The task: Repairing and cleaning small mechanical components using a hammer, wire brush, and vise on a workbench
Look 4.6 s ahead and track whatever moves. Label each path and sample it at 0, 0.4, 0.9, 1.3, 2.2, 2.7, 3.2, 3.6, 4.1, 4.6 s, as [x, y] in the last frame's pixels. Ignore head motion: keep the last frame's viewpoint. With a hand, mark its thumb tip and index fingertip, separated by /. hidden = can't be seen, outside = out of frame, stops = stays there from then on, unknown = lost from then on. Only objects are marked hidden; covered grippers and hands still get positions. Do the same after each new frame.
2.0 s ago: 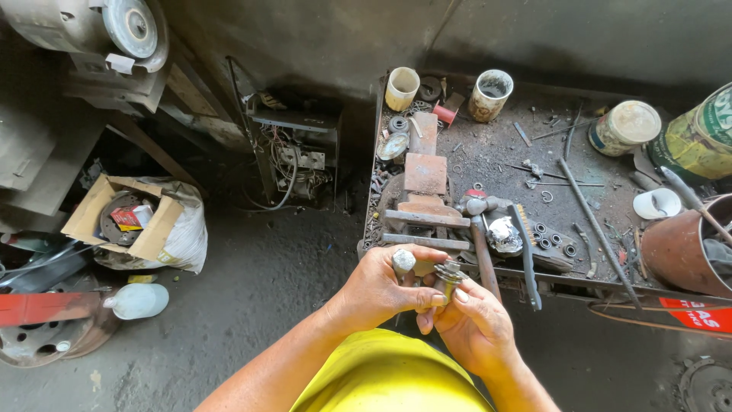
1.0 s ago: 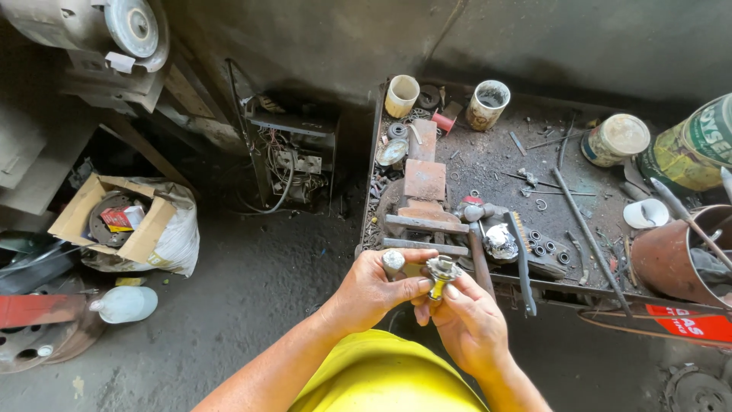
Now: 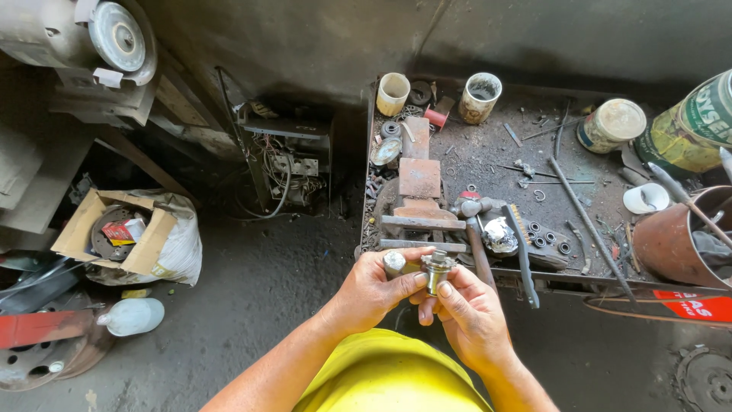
long hex-head bolt punch: [393, 268] [394, 276] [398, 291] [397, 294] [378, 258] [392, 272] [399, 259] [404, 223] [411, 233] [409, 227]
small steel gear shaft: [437, 271] [439, 275] [440, 276] [435, 272] [401, 229] [417, 238] [431, 232] [425, 220] [425, 232] [420, 230]
left hand: [426, 279]/[439, 252] [425, 277]/[439, 256] [427, 274]/[447, 268] [428, 277]/[440, 272] [404, 237]/[408, 218] [415, 238]/[411, 244] [427, 244]/[437, 221] [420, 236]/[424, 210] [413, 243]/[425, 223] [417, 239]/[413, 234]
right hand: [442, 288]/[425, 267] [441, 292]/[428, 278] [435, 295]/[429, 285] [424, 294]/[422, 278] [356, 303]/[378, 363] [445, 252]/[447, 214] [441, 249]/[441, 226] [435, 230]/[434, 218] [435, 245]/[433, 235] [433, 237]/[432, 228]

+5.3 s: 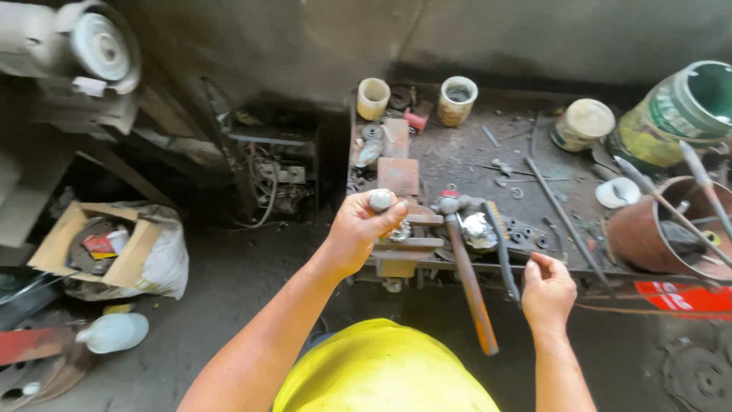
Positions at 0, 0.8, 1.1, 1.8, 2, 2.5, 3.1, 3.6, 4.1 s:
long hex-head bolt punch: [381, 206] [402, 213] [399, 220] [408, 232] [409, 232] [395, 228] [378, 224] [399, 242] [408, 243]
ball-peen hammer: [465, 265] [482, 264] [487, 264] [517, 264] [517, 290] [437, 295] [528, 299] [521, 286] [472, 293]
left hand: [412, 206]/[400, 219] [432, 213]/[416, 231] [429, 219]/[413, 238] [439, 228]/[404, 240] [437, 228]/[404, 241] [438, 229]/[430, 247] [415, 215]/[392, 241] [432, 231]/[398, 245] [443, 242]/[448, 251]
right hand: [530, 263]/[532, 254] [467, 278]/[476, 259] [472, 284]/[480, 263] [494, 287]/[499, 286] [510, 323]/[528, 266] [495, 340]/[489, 283] [517, 341]/[551, 292] [510, 340]/[535, 289] [505, 340]/[504, 288]

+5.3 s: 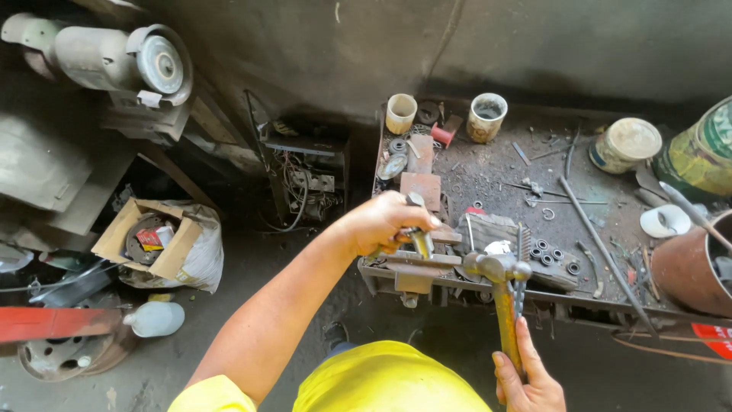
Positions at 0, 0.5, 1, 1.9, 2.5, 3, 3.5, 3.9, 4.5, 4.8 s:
long hex-head bolt punch: [407, 212] [410, 224] [402, 231] [425, 229] [424, 245] [422, 248] [405, 234] [390, 259] [377, 265] [392, 256]
small steel gear shaft: [420, 240] [412, 257] [402, 273] [419, 237] [415, 245] stops
ball-peen hammer: [506, 315] [494, 308] [491, 309] [497, 318] [488, 325] [486, 328] [493, 334] [499, 332] [489, 321] [491, 316]
left hand: [433, 223]/[423, 231] [424, 245]/[429, 256] [397, 258]/[421, 260] [403, 245]/[424, 238] [402, 251]/[432, 243] [415, 254]/[436, 237] [438, 230]/[412, 247] [423, 249]/[418, 265] [401, 240]/[407, 263] [418, 235]/[417, 258]
right hand: [498, 357]/[526, 319] [485, 352]/[514, 314] [482, 348]/[511, 312] [484, 361]/[515, 327] [478, 368]/[506, 331] [477, 370]/[504, 332] [487, 376]/[512, 337] [493, 378]/[516, 337] [491, 366]/[504, 324] [493, 362]/[507, 318]

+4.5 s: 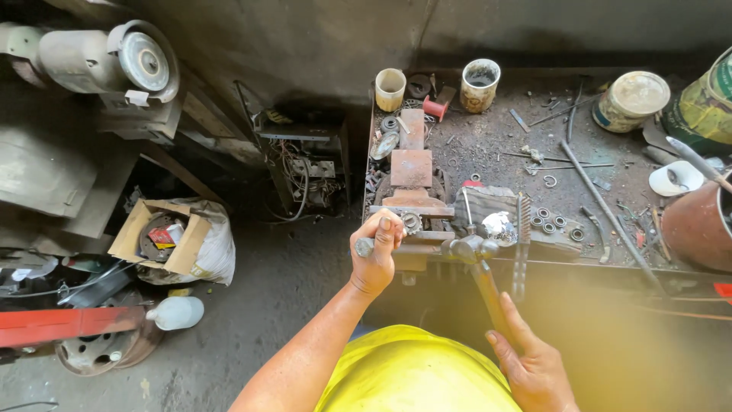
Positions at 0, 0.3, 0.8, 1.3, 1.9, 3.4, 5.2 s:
long hex-head bolt punch: [366, 246] [381, 235] [403, 237] [412, 231] [368, 231] [368, 217] [363, 246]
small steel gear shaft: [411, 223] [411, 223] [411, 223] [411, 223] [411, 223] [411, 223] [365, 235]
ball-peen hammer: [489, 294] [492, 288] [504, 298] [495, 274] [520, 300] [574, 318] hidden
left hand: [387, 219]/[398, 242] [405, 213]/[408, 236] [426, 216]/[419, 236] [429, 221]/[432, 233] [391, 208]/[393, 237] [390, 209]/[373, 230] [371, 220]/[389, 229]
right hand: [493, 339]/[505, 297] [495, 334]/[507, 291] [506, 344]/[522, 296] [515, 336]/[512, 279] [517, 352]/[546, 305] [561, 348]/[593, 321] unknown

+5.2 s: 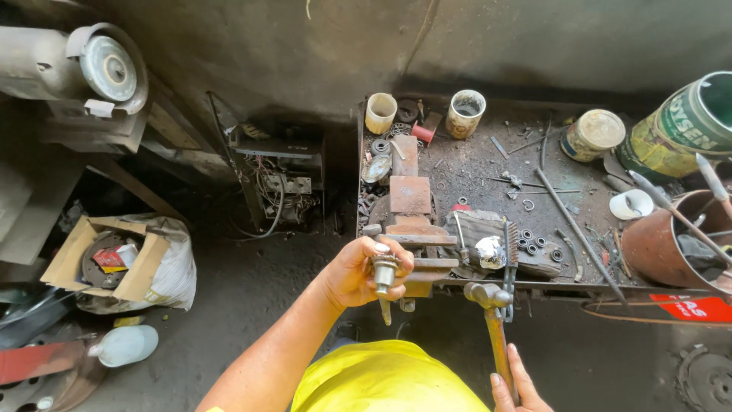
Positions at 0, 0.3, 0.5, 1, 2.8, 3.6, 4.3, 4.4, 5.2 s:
long hex-head bolt punch: [380, 280] [377, 282] [379, 288] [351, 316] hidden outside outside outside outside
small steel gear shaft: [384, 270] [380, 260] [382, 262] [364, 300] hidden outside outside outside outside
ball-peen hammer: hidden [488, 345] [485, 357] [484, 373] outside outside hidden hidden hidden
left hand: [387, 253]/[406, 264] [381, 241]/[402, 255] [385, 247]/[403, 260] [365, 277]/[378, 296] unknown

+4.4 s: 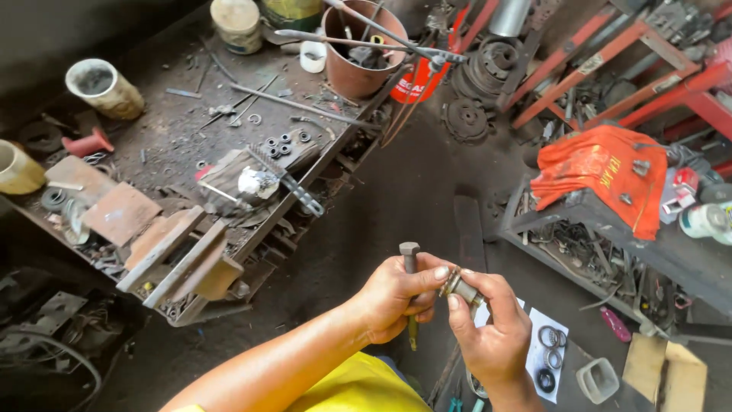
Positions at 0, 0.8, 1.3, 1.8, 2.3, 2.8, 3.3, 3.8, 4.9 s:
long hex-head bolt punch: [411, 295] [435, 291] [462, 293] [450, 293] [504, 247] [573, 213] [590, 161] [602, 116] [431, 162]
small steel gear shaft: [461, 288] [480, 293] [504, 307] [500, 320] [525, 283] [568, 247] [578, 204] [574, 174] [635, 191]
left hand: [448, 270]/[453, 276] [468, 274]/[479, 276] [500, 282]/[511, 273] [490, 287]/[503, 278] [536, 235]/[548, 233] [594, 197]/[603, 201] [613, 149]/[617, 156] [614, 126]/[608, 129] [442, 170]/[429, 168]
right hand: [456, 297]/[469, 276] [483, 296]/[500, 276] [512, 299]/[520, 285] [510, 306]/[515, 300] [565, 252]/[575, 240] [634, 201]/[637, 186] [646, 144]/[644, 134] [631, 122]/[627, 120] [633, 205]/[631, 202]

